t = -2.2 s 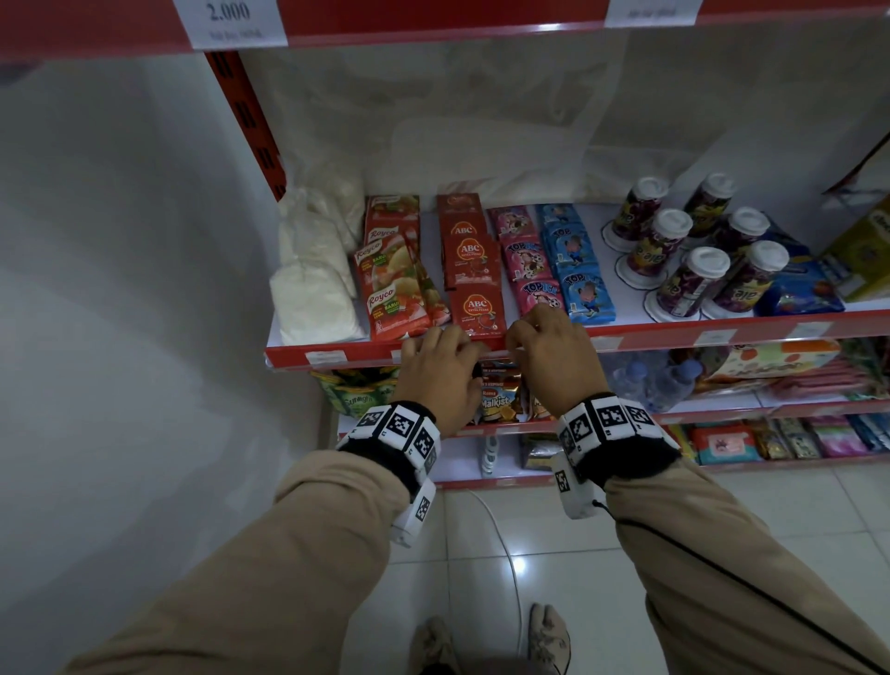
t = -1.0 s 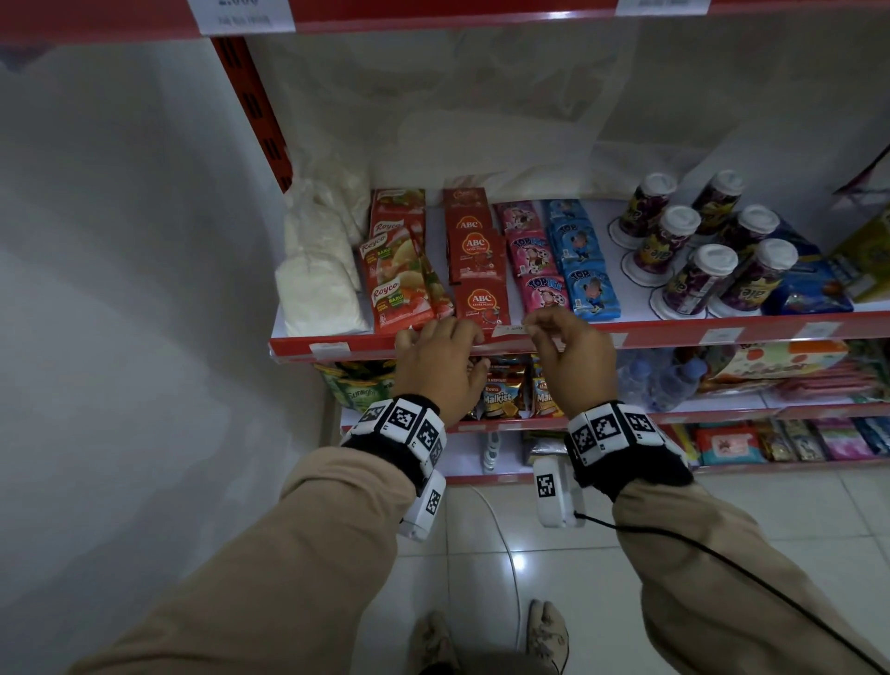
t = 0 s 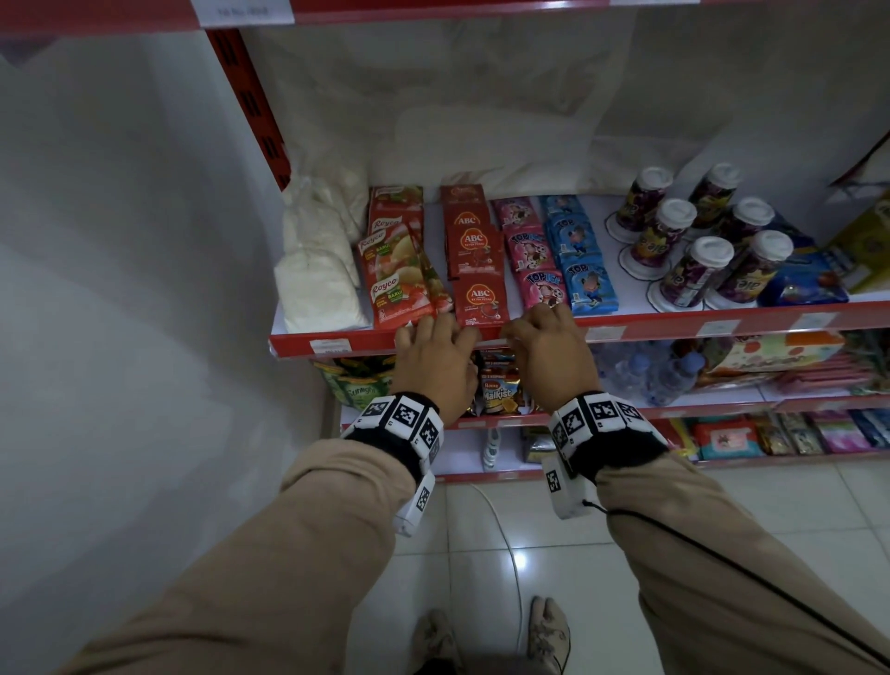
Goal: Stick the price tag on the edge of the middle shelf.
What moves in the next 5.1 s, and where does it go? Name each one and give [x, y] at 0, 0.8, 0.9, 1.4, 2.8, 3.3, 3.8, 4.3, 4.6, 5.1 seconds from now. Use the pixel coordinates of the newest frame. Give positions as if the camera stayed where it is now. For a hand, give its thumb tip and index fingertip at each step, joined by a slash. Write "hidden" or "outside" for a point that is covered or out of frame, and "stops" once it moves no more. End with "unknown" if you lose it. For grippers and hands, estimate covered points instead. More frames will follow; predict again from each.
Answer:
small white price tag: hidden hidden hidden [412, 345] [419, 332] [414, 324] [410, 344] [407, 347] [406, 348] [392, 345]
left hand: [473, 363]/[470, 333] [437, 373]/[434, 331] [416, 381]/[412, 331] [397, 390]/[401, 347] [395, 345]/[391, 328] [393, 355]/[391, 338] [397, 358]/[395, 336] [394, 362]/[395, 344] [392, 366]/[391, 346] [344, 378]/[345, 338]
right hand: [522, 343]/[512, 335] [500, 359]/[494, 336] [478, 362]/[477, 339] [439, 366]/[428, 341] [418, 335]/[421, 319] [433, 327]/[424, 316] [429, 347]/[427, 335] [438, 348]/[433, 339] [436, 347]/[432, 339] [407, 358]/[400, 339]

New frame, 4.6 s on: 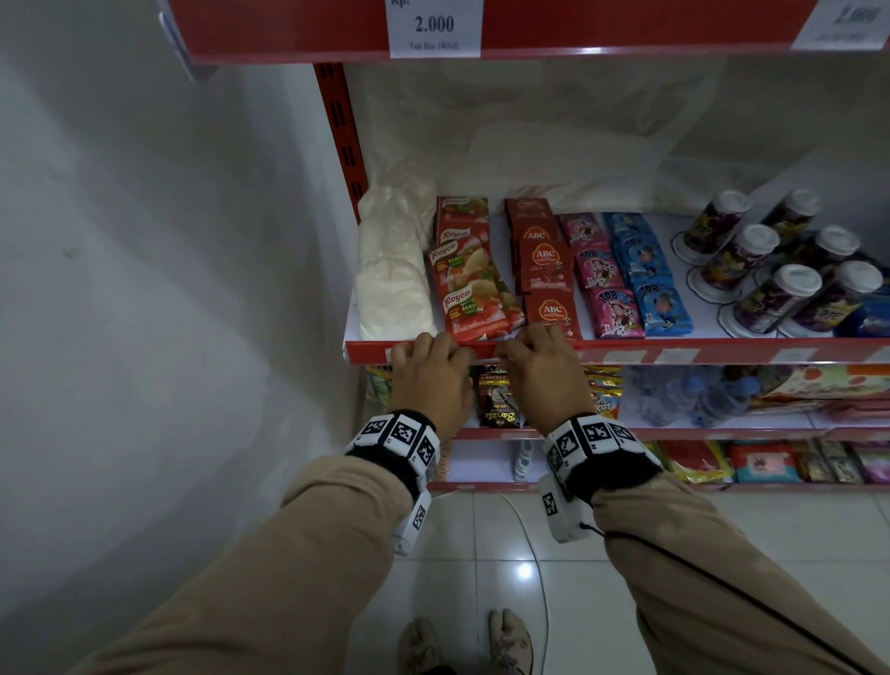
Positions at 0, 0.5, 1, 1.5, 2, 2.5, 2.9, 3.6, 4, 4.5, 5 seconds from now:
small white price tag: [394, 355] [394, 355] [394, 355] [394, 355] [382, 356] [377, 362] [390, 341] [393, 357] [402, 338] [406, 360] [400, 363]
left hand: [467, 378]/[464, 358] [421, 387]/[422, 348] [377, 399]/[376, 353] [359, 398]/[360, 359] [360, 401]/[351, 354] [358, 411]/[354, 365] [365, 382]/[362, 350] [372, 363]/[375, 357] [370, 367]/[368, 351] [370, 361]/[373, 359] [366, 365]/[370, 364]
right hand: [511, 361]/[505, 353] [484, 371]/[476, 351] [439, 377]/[427, 355] [399, 377]/[394, 360] [396, 380]/[388, 366] [378, 374]/[381, 363] [394, 346]/[392, 343] [396, 358]/[381, 341] [414, 333]/[405, 330] [410, 365]/[413, 358] [416, 361]/[416, 356]

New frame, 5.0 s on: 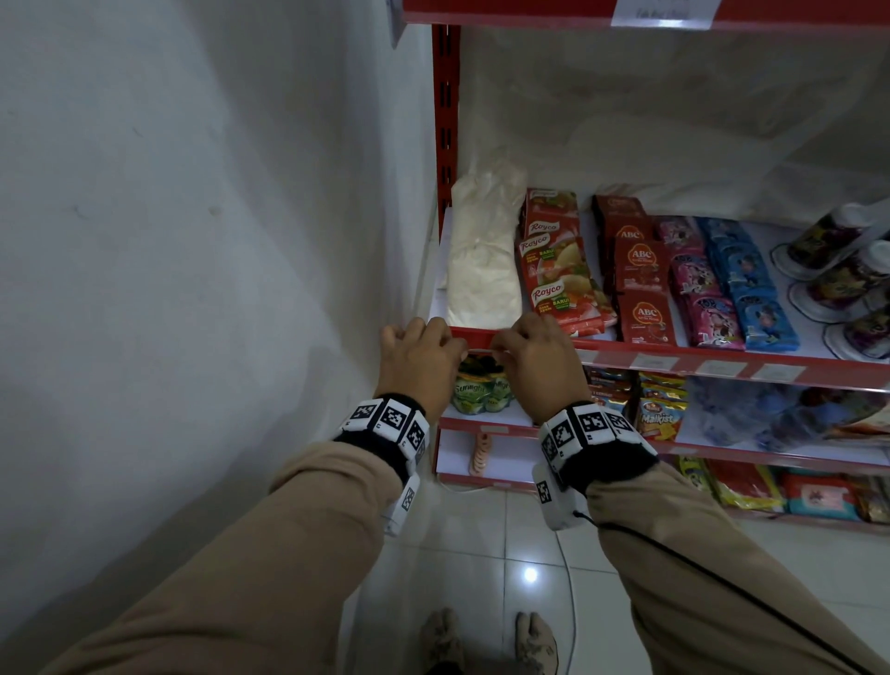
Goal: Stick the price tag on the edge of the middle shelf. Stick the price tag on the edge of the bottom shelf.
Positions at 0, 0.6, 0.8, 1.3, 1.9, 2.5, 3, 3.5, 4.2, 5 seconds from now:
left hand: [453, 351]/[455, 350] [458, 351]/[458, 339] [456, 356]/[456, 341] [456, 388]/[454, 349] [475, 456]/[470, 429] [471, 447]/[446, 416] [470, 450]/[450, 423] [486, 444]/[482, 429] stops
right hand: [504, 351]/[502, 347] [515, 356]/[505, 344] [526, 363]/[511, 341] [544, 389]/[534, 365] [529, 456]/[524, 442] [497, 447]/[497, 428] [497, 444]/[498, 434] [497, 437]/[496, 428] [496, 440]/[496, 428] [499, 431]/[502, 425]

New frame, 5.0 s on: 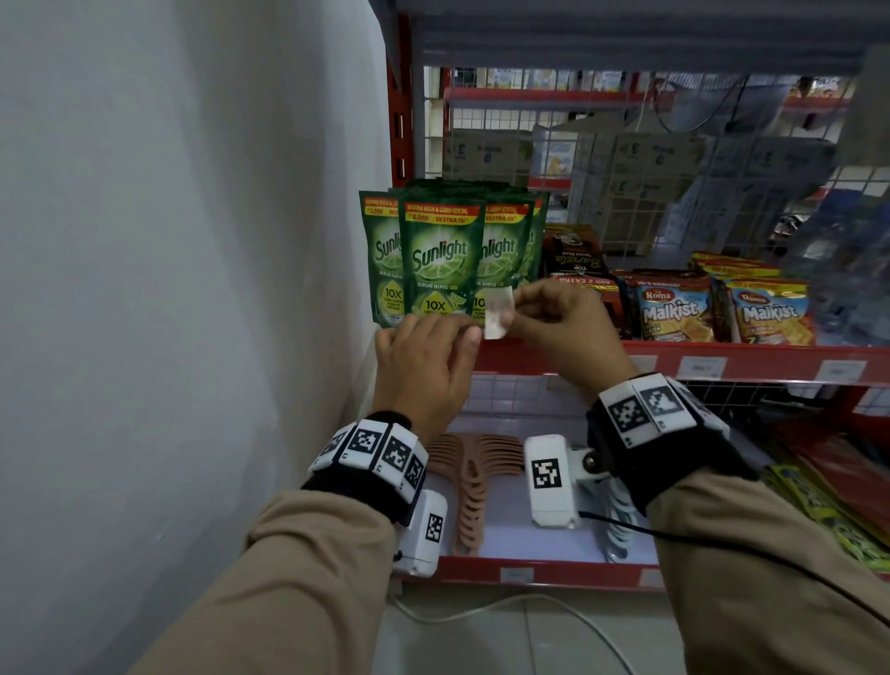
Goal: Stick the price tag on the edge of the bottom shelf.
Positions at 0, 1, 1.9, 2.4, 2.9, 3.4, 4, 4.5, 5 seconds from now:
small white price tag: [498, 312] [484, 318] [468, 343] [469, 359] stops
left hand: [475, 331]/[474, 327] [473, 328]/[462, 328] [449, 353]/[450, 335] [449, 351]/[441, 348] [442, 352]/[439, 350] [436, 353]/[433, 350] [424, 346]/[428, 344] [426, 352]/[432, 348] [475, 358]/[479, 335]
right hand: [504, 314]/[508, 307] [503, 314]/[503, 307] [485, 338]/[482, 332] [481, 355]/[480, 346] [483, 356]/[481, 350] [484, 351]/[480, 346] [505, 354]/[503, 344] [527, 356]/[521, 346] [560, 364]/[560, 345]

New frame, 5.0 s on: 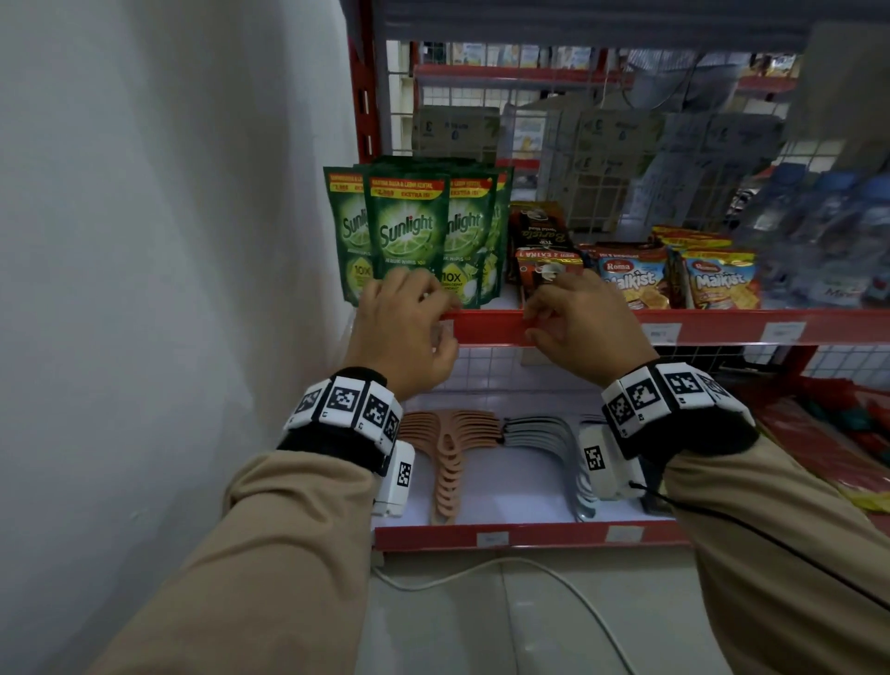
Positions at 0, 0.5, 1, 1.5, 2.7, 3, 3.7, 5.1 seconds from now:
small white price tag: [588, 331] [583, 329] [591, 332] [588, 297] [583, 332] [580, 334] [579, 336] [568, 333]
left hand: [444, 331]/[447, 309] [556, 354]/[551, 318] [563, 345]/[554, 321] [574, 306]/[556, 301] [561, 323]/[553, 320] [559, 323]/[553, 321] [559, 321]/[543, 321] [542, 330]/[534, 325]
right hand: [526, 335]/[526, 316] [573, 333]/[585, 317] [582, 338]/[580, 325] [585, 306]/[591, 282] [597, 328]/[590, 318] [594, 330]/[590, 325] [596, 332]/[589, 327] [606, 329]/[605, 315]

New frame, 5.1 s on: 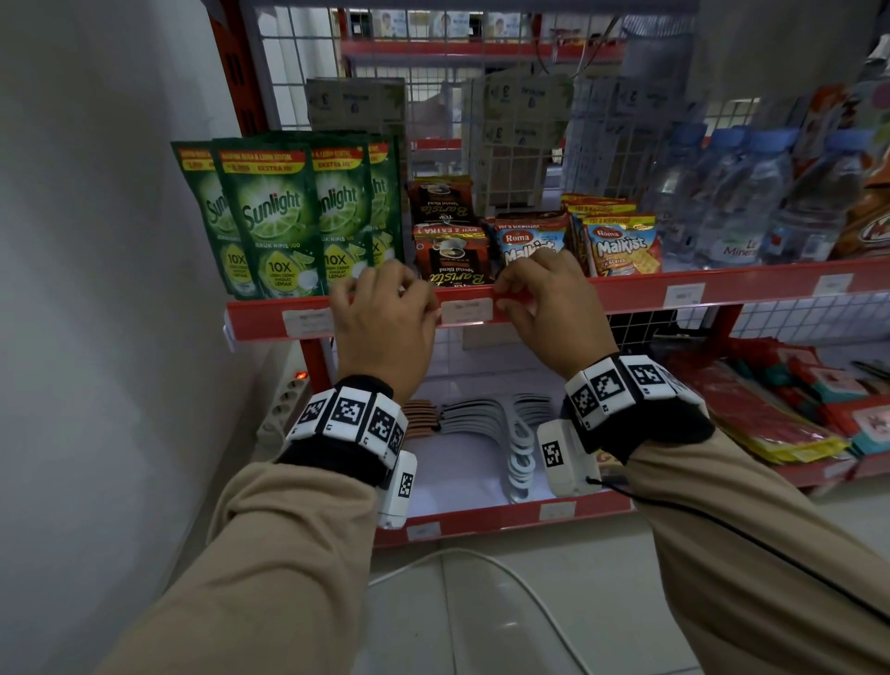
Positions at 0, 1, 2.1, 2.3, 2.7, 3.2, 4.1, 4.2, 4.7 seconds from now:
small white price tag: [424, 530] [419, 528] [422, 531] [422, 531] [420, 534] [421, 534] [410, 524] [413, 517] [371, 523]
left hand: [434, 310]/[426, 306] [356, 566]/[305, 519] [400, 573]/[401, 526] [399, 583]/[406, 524] [397, 586]/[409, 529] [399, 579]/[405, 527] [400, 532]/[398, 527] [391, 537]/[393, 530] [347, 551]/[352, 524]
right hand: [504, 304]/[501, 290] [414, 532]/[406, 519] [453, 538]/[440, 526] [453, 541]/[439, 526] [451, 548]/[435, 532] [435, 535]/[430, 529] [420, 514]/[412, 504] [428, 507]/[422, 505] [394, 519]/[392, 519]

